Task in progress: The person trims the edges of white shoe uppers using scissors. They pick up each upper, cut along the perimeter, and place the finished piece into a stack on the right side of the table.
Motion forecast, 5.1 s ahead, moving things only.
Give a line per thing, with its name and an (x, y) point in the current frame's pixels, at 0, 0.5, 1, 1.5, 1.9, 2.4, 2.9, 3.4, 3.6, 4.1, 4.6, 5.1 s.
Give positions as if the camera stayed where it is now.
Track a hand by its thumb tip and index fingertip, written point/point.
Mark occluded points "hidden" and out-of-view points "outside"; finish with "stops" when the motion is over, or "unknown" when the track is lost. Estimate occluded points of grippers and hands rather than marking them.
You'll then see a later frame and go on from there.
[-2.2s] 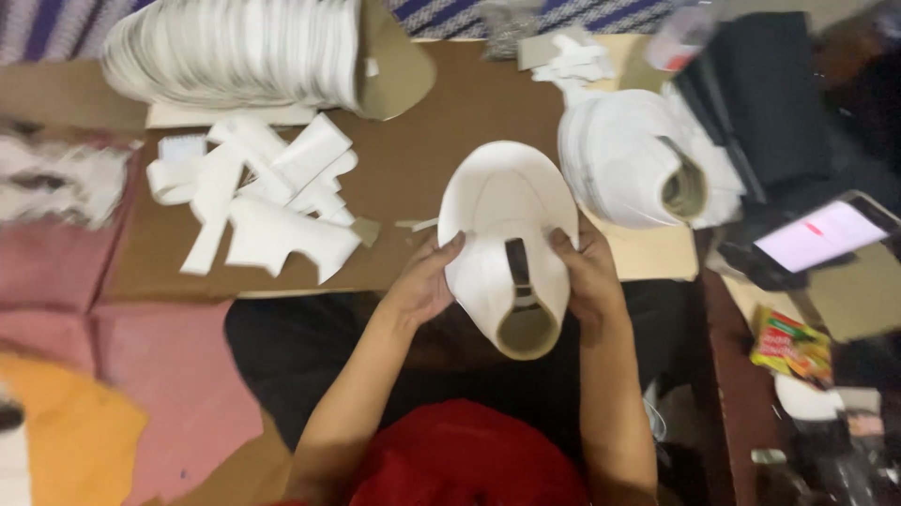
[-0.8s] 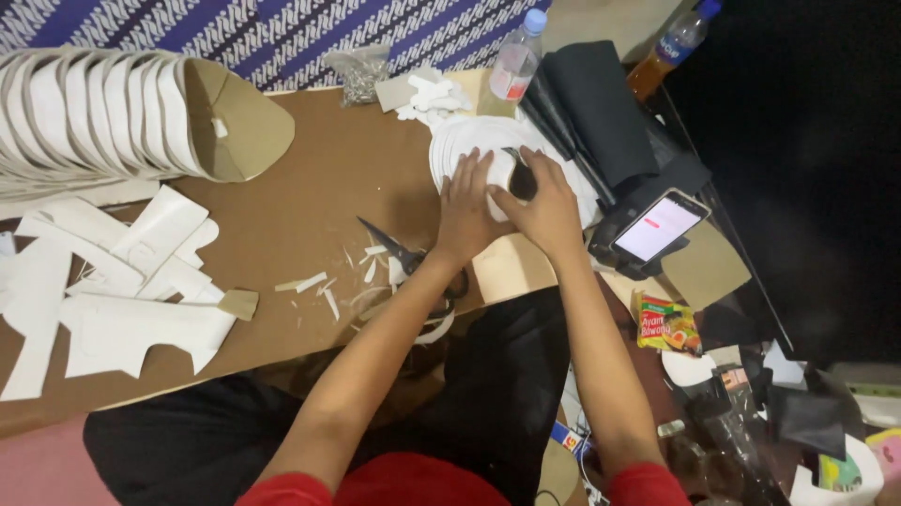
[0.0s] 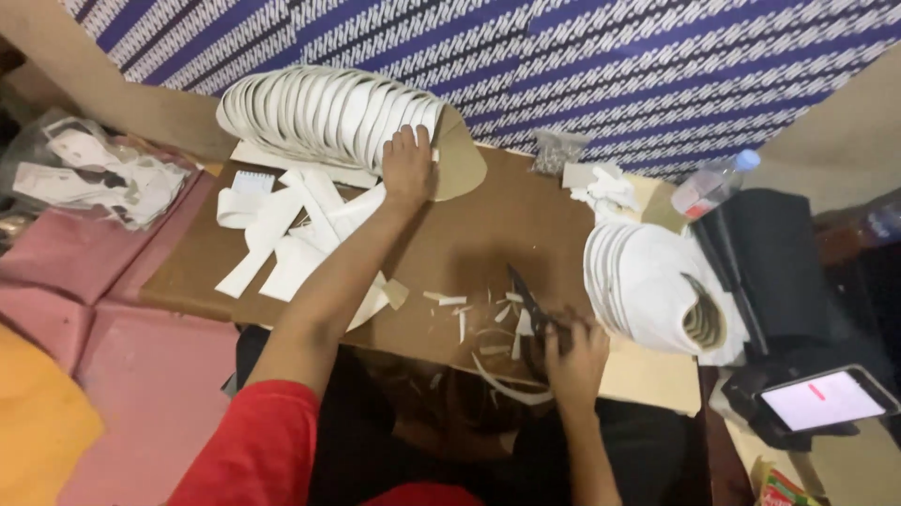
white shoe upper: (450, 152) (513, 153) (518, 270) (520, 299) (478, 290) (450, 245) (452, 259) (452, 269) stops
large black scissors: (536, 318) (534, 315) (542, 327) (550, 340) (558, 352) (538, 326) (525, 362) (509, 373) (507, 374) (498, 375) (493, 370) (494, 369)
left hand: (432, 166)/(419, 131) (464, 134)/(472, 119) (457, 310)/(403, 252) (476, 292)/(482, 308) (445, 269)/(447, 279) (452, 282)/(443, 264) (464, 320)/(457, 335) (465, 309)/(447, 307) (461, 309)/(452, 313) (460, 305)/(449, 307) (461, 301)/(446, 309) (455, 317)/(452, 319)
right hand: (548, 328)/(566, 323) (544, 326)/(555, 318) (527, 299)/(557, 274) (559, 302)/(567, 296) (601, 295)/(577, 292) (534, 356)/(553, 338) (509, 366)/(515, 373) (499, 382)/(506, 406) (508, 374)/(505, 405) (514, 371)/(482, 413) stops

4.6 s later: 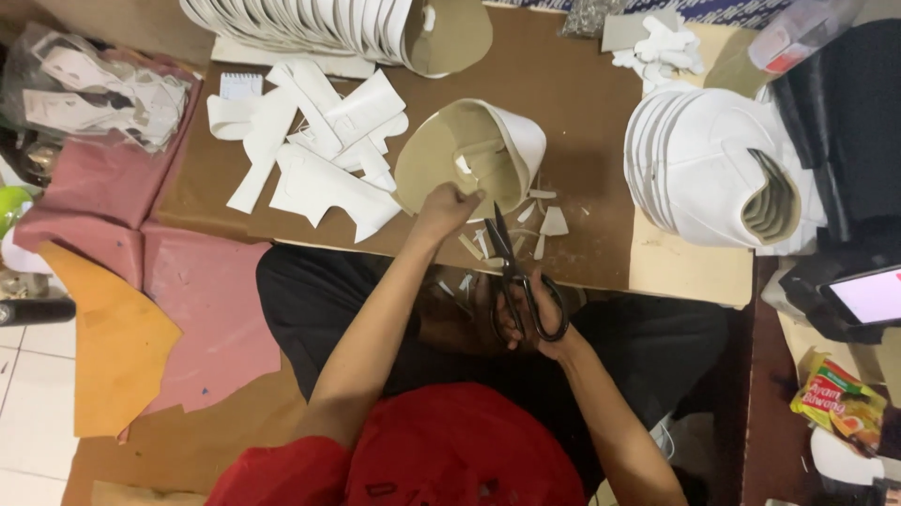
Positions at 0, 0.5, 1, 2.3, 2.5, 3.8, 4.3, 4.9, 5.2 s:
white shoe upper: (470, 159) (468, 161) (468, 160) (466, 159) (464, 162) (476, 177) (483, 177) (497, 220) (532, 220)
large black scissors: (512, 271) (513, 270) (512, 258) (541, 278) (564, 272) (592, 235) (594, 248) (621, 217) (624, 205)
left hand: (479, 199)/(465, 209) (475, 217)/(472, 220) (474, 216)/(471, 218) (476, 213)/(467, 189) (504, 245)/(487, 192) (435, 164)/(434, 165) (446, 171)/(425, 156) (453, 188)/(455, 172) (481, 223)/(474, 205)
right hand: (541, 267)/(497, 305) (541, 267)/(500, 309) (545, 250)/(503, 294) (525, 291)/(541, 305) (550, 285)/(565, 295) (576, 256)/(594, 254) (578, 253)/(581, 264) (570, 218)/(588, 228) (570, 212)/(596, 214)

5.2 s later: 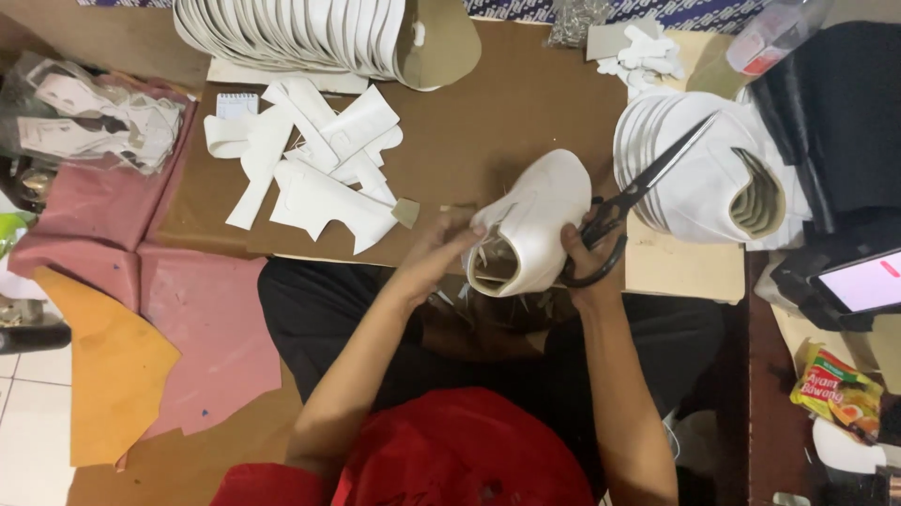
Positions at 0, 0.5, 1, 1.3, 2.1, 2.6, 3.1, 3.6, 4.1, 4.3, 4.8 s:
white shoe upper: (532, 225) (517, 204) (485, 177) (485, 167) (486, 169) (484, 174) (486, 183) (494, 194) (491, 191) (481, 184) (488, 203)
large black scissors: (621, 205) (583, 190) (552, 202) (534, 266) (528, 264) (528, 263) (546, 261) (556, 271) (556, 292) (543, 312) (536, 318)
left hand: (484, 229)/(475, 213) (471, 225)/(469, 225) (462, 193)/(458, 192) (470, 196)/(464, 192) (471, 203)/(468, 202) (473, 202)/(469, 203) (480, 200)/(474, 202) (490, 208)/(483, 235) (506, 209)/(481, 177) (497, 230)/(471, 179) (495, 251)/(493, 205)
right hand: (569, 215)/(593, 216) (538, 201)/(558, 205) (541, 220)/(557, 210) (525, 310)/(555, 285) (529, 300)/(550, 289) (532, 299)/(552, 291) (539, 293)/(559, 296) (527, 282)/(546, 287) (547, 306)/(542, 316) (547, 336)/(527, 331) (533, 363)/(523, 355)

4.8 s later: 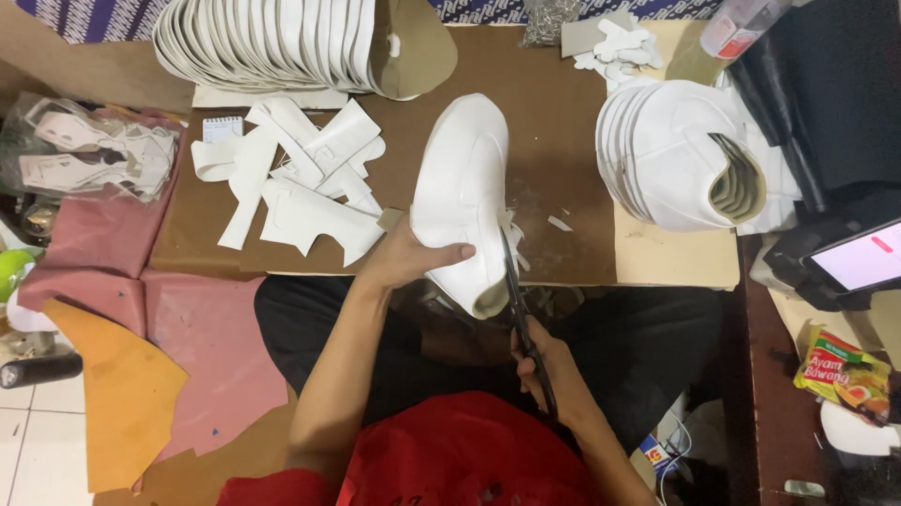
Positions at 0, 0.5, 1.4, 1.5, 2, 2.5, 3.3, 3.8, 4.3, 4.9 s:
white shoe upper: (463, 204) (468, 207) (472, 211) (473, 210) (477, 211) (474, 220) (473, 215) (474, 217) (471, 212) (449, 229)
large black scissors: (520, 316) (524, 328) (524, 327) (525, 326) (523, 333) (525, 338) (586, 253) (546, 225) (558, 211) (521, 330)
left hand: (472, 252)/(470, 205) (479, 258)/(479, 206) (486, 261)/(480, 202) (485, 262)/(478, 200) (483, 268)/(491, 215) (479, 268)/(495, 235) (478, 271)/(480, 224) (464, 242)/(474, 218) (455, 233)/(458, 198) (446, 238)/(451, 205)
right hand: (516, 362)/(511, 353) (549, 374)/(513, 377) (544, 372)/(515, 375) (547, 373)/(513, 380) (551, 385)/(507, 386) (540, 384)/(520, 395) (505, 265)/(573, 218) (515, 241)/(547, 237) (513, 246)/(549, 242) (540, 370)/(521, 380)

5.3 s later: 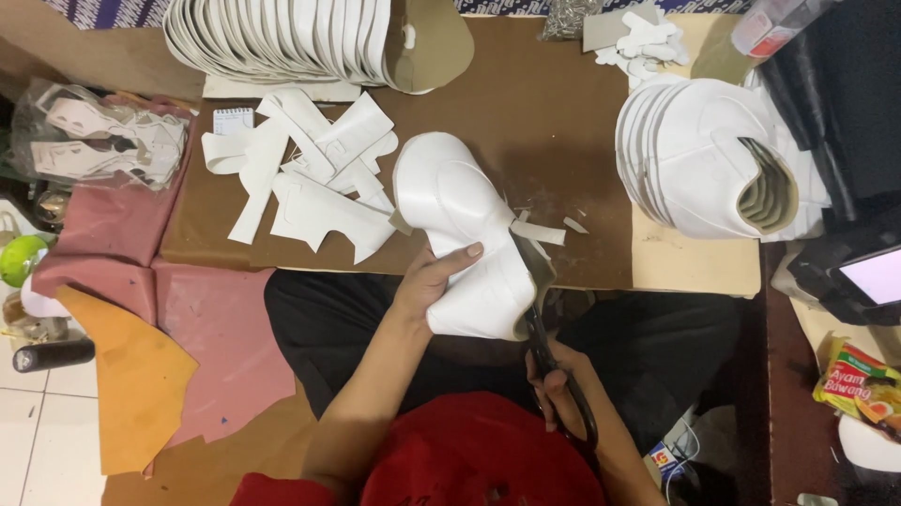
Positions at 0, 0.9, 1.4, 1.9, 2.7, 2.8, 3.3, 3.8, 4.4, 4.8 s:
white shoe upper: (465, 239) (463, 239) (467, 231) (481, 262) (474, 254) (473, 256) (472, 263) (476, 268) (472, 235) (474, 252)
large black scissors: (541, 346) (545, 344) (595, 250) (584, 212) (537, 301) (535, 300) (536, 306) (538, 305) (559, 247) (556, 202)
left hand: (480, 249)/(484, 216) (476, 246)/(468, 210) (468, 274)/(475, 221) (452, 245)/(467, 231) (486, 244)/(463, 200) (490, 244)/(465, 202) (496, 251)/(472, 212) (499, 252)/(478, 217) (452, 215)/(468, 199) (445, 248)/(457, 229)
right hand: (554, 379)/(532, 385) (559, 376)/(549, 399) (562, 257)/(568, 260) (521, 235)/(553, 224) (540, 321)/(511, 267) (540, 324)/(511, 267) (543, 313)/(499, 302) (547, 332)/(516, 340) (546, 257)/(555, 256) (542, 215)/(567, 222)

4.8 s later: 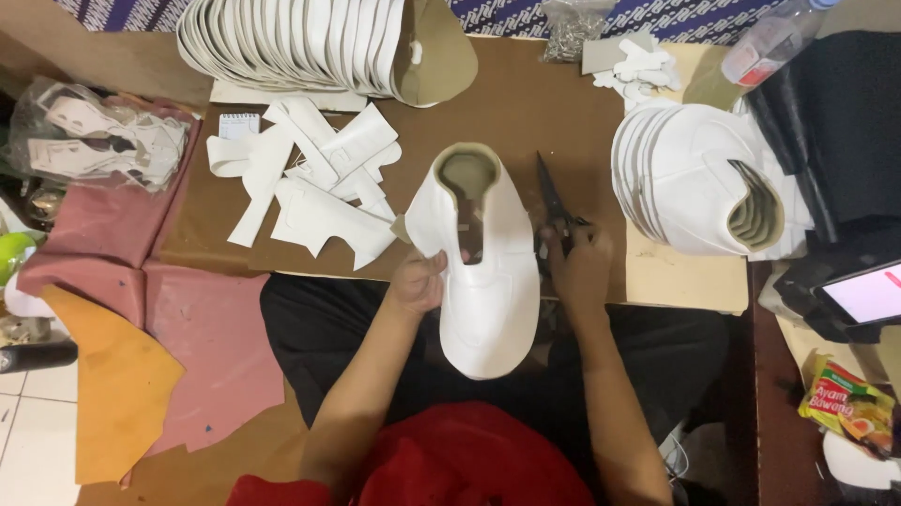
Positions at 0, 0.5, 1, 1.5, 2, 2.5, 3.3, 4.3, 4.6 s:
white shoe upper: (476, 260) (500, 246) (485, 284) (644, 266) (731, 188) (723, 173) (724, 184) stops
white shoe upper: (431, 53) (431, 53) (431, 53) (431, 53) (431, 53) (431, 53) (428, 42) (482, 196) (473, 259)
large black scissors: (558, 214) (588, 226) (588, 226) (588, 226) (588, 226) (588, 226) (549, 215) (601, 208) (568, 238)
left hand: (447, 255)/(460, 237) (466, 233)/(469, 225) (477, 244)/(477, 257) (596, 270)/(596, 223) (701, 160)/(661, 142) (648, 157)/(644, 129) (383, 50)/(389, 41) (475, 262)/(479, 262) (429, 232)/(456, 231)
right hand: (543, 225)/(567, 233) (577, 213)/(545, 211) (606, 211)/(552, 219) (740, 298)/(709, 256) (809, 235)/(810, 224) (769, 204)/(790, 174) (560, 267)/(568, 256) (614, 218)/(575, 212) (524, 263)/(545, 236)

